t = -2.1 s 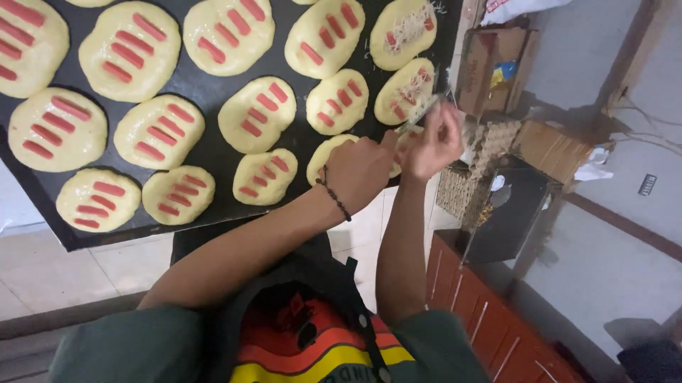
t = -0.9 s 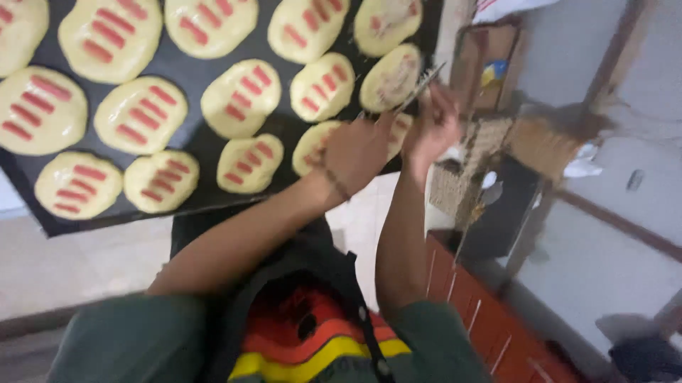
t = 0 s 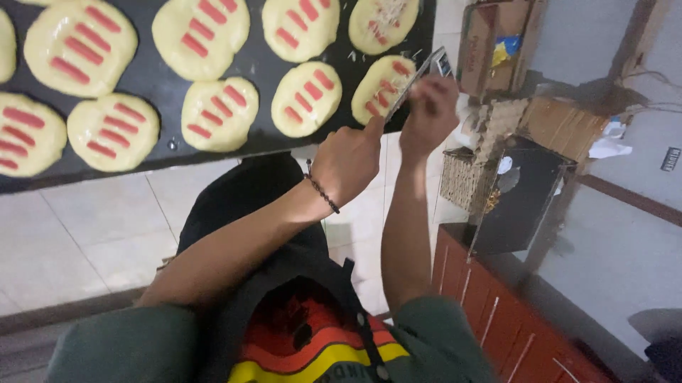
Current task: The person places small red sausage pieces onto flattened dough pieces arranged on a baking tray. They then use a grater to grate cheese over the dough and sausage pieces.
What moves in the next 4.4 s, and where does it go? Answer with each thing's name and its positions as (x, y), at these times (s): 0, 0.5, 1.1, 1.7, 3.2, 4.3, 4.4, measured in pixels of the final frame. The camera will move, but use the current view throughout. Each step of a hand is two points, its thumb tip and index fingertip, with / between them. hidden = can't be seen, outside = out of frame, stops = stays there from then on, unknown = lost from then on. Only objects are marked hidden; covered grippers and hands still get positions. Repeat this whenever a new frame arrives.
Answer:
flat metal grater: (412, 83) (406, 97) (396, 100) (389, 104) (383, 100) (338, 37) outside
left hand: (370, 138)/(372, 141) (363, 144)/(368, 143) (356, 152)/(364, 147) (348, 152)/(359, 144) (357, 142)/(365, 137) (300, 111)/(322, 108) (135, 93)/(166, 79)
right hand: (411, 84)/(415, 84) (416, 91)/(411, 97) (391, 109)/(395, 111) (396, 111)/(401, 101) (407, 80)/(409, 85) (471, 79)/(484, 65) (351, 16)/(345, 4)

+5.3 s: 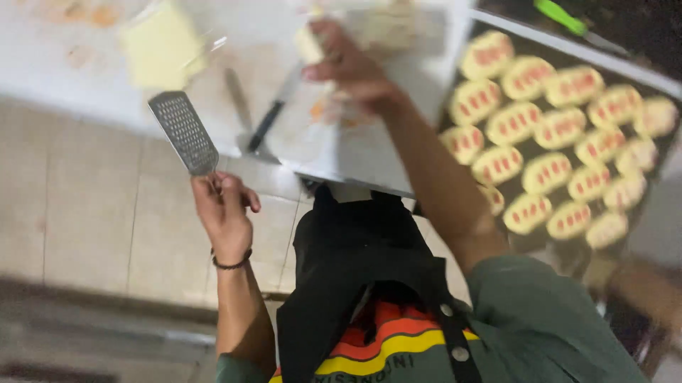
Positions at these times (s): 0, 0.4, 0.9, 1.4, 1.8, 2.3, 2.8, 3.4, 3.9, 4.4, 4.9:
flat metal grater: (184, 132) (513, 92) (676, 143) (655, 101) (637, 98) (652, 92) (640, 89) (647, 102) (634, 132) stops
pale yellow cheese block: (311, 45) (532, 174) outside (658, 134) (681, 111) (680, 106) (646, 130) (677, 136) (638, 168) (656, 158) (626, 176)
left hand: (232, 178)/(232, 183) (507, 153)/(491, 139) (649, 160)/(637, 170) (619, 125)/(616, 120) (602, 125)/(601, 122) (617, 108)/(608, 121) (610, 113)/(593, 116) (611, 122)/(600, 123) (599, 147)/(591, 155) (603, 151)/(597, 159) (610, 150)/(599, 161)
right hand: (307, 76)/(300, 36) (518, 193)/(574, 150) outside (661, 123)/(669, 127) outside (681, 94)/outside (635, 127)/(646, 131) outside (625, 168)/(638, 168) (645, 154)/(654, 155) (619, 174)/(624, 177)

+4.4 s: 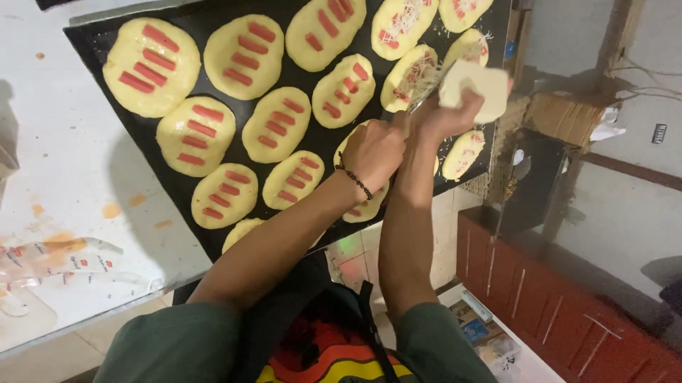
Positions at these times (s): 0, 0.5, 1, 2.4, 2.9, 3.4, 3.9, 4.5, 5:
flat metal grater: (428, 87) (423, 104) (442, 103) (441, 151) (454, 159) (432, 192) (435, 193) (436, 199) (421, 208)
pale yellow cheese block: (474, 90) (450, 126) (451, 158) (468, 158) (478, 178) (467, 197) (471, 199) (469, 202) (446, 231)
left hand: (398, 135)/(400, 137) (395, 145)/(395, 156) (400, 150)/(406, 138) (410, 194)/(413, 182) (413, 195)/(420, 175) (400, 234)/(411, 216) (406, 229)/(413, 218) (415, 232)/(417, 222) (390, 243)/(393, 234)
right hand: (460, 93)/(473, 82) (441, 128)/(449, 124) (449, 153)/(459, 140) (462, 156)/(474, 151) (473, 171)/(474, 168) (470, 198)/(486, 188) (470, 202)/(486, 191) (470, 206)/(484, 197) (438, 230)/(450, 219)

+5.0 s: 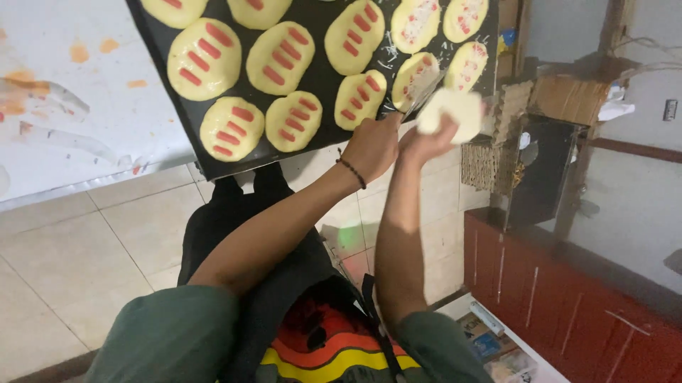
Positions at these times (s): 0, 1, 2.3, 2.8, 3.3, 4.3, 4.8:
flat metal grater: (423, 89) (366, 103) (371, 33) (369, 27) (373, 15) outside outside
pale yellow cheese block: (451, 115) (386, 126) (412, 31) (400, 40) (396, 36) outside outside
left hand: (390, 135)/(393, 128) (344, 143)/(345, 137) (345, 91)/(350, 79) (337, 85)/(342, 79) (345, 75)/(350, 64) (312, 10)/outside (301, 7)/outside
right hand: (442, 111)/(455, 104) (393, 119)/(405, 109) (396, 44)/(411, 38) (397, 32)/(416, 24) (397, 26)/(421, 18) outside outside

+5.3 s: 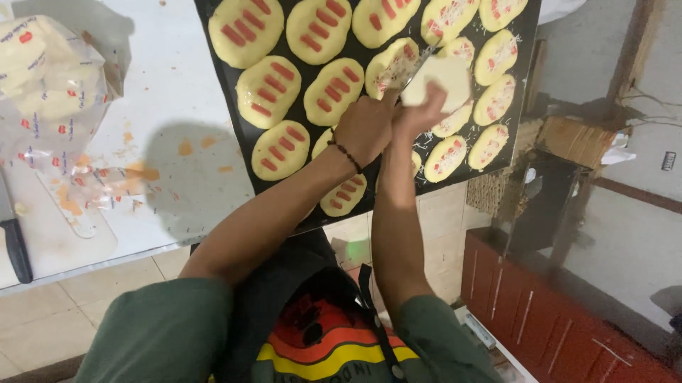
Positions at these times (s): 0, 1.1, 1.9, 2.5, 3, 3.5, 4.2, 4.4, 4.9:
flat metal grater: (418, 66) (408, 6) (403, 4) (398, 14) (383, 25) (324, 30) (320, 18) (314, 13) (329, 44)
pale yellow cheese block: (438, 83) (431, 23) (441, 5) (422, 34) (428, 29) (363, 33) (374, 19) (359, 37) (364, 38)
left hand: (384, 110)/(390, 105) (381, 69)/(377, 65) (382, 62)/(378, 58) (373, 63)/(370, 60) (358, 66)/(360, 65) (288, 92)/(301, 63) (295, 87)/(300, 66) (293, 75)/(295, 68) (296, 104)/(302, 90)
right hand: (430, 82)/(444, 79) (427, 26)/(423, 27) (435, 10)/(434, 18) (418, 31)/(423, 28) (434, 20)/(425, 15) (365, 35)/(364, 27) (366, 29)/(382, 22) (356, 40)/(372, 35) (361, 40)/(370, 37)

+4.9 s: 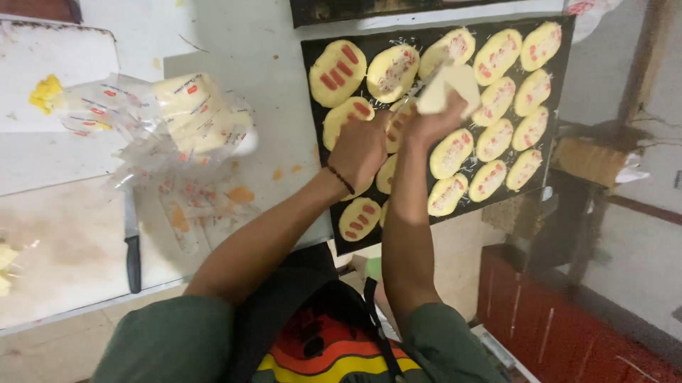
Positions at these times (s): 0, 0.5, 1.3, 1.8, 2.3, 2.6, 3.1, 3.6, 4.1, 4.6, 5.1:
flat metal grater: (413, 91) (415, 132) (414, 138) (415, 148) (417, 184) (417, 186) (422, 184) (415, 192) (413, 190) (415, 230) (415, 231)
pale yellow cheese block: (450, 89) (435, 142) (430, 152) (443, 147) (443, 188) (438, 187) (452, 184) (429, 211) (434, 189) (426, 239) (439, 230)
left hand: (382, 139)/(385, 126) (388, 171)/(392, 154) (387, 179)/(393, 160) (382, 183)/(391, 167) (385, 219)/(397, 202) (388, 216)/(400, 201) (388, 217)/(400, 199) (384, 223)/(395, 206) (384, 224)/(395, 208) (380, 260)/(393, 244) (377, 265)/(394, 250)
right hand: (450, 92)/(452, 88) (435, 140)/(442, 136) (433, 148)/(444, 146) (442, 147)/(447, 146) (453, 195)/(462, 186) (436, 197)/(446, 190) (456, 189)/(462, 181) (439, 209)/(446, 200) (441, 196)/(448, 189) (428, 240)/(443, 233) (437, 236)/(448, 231)

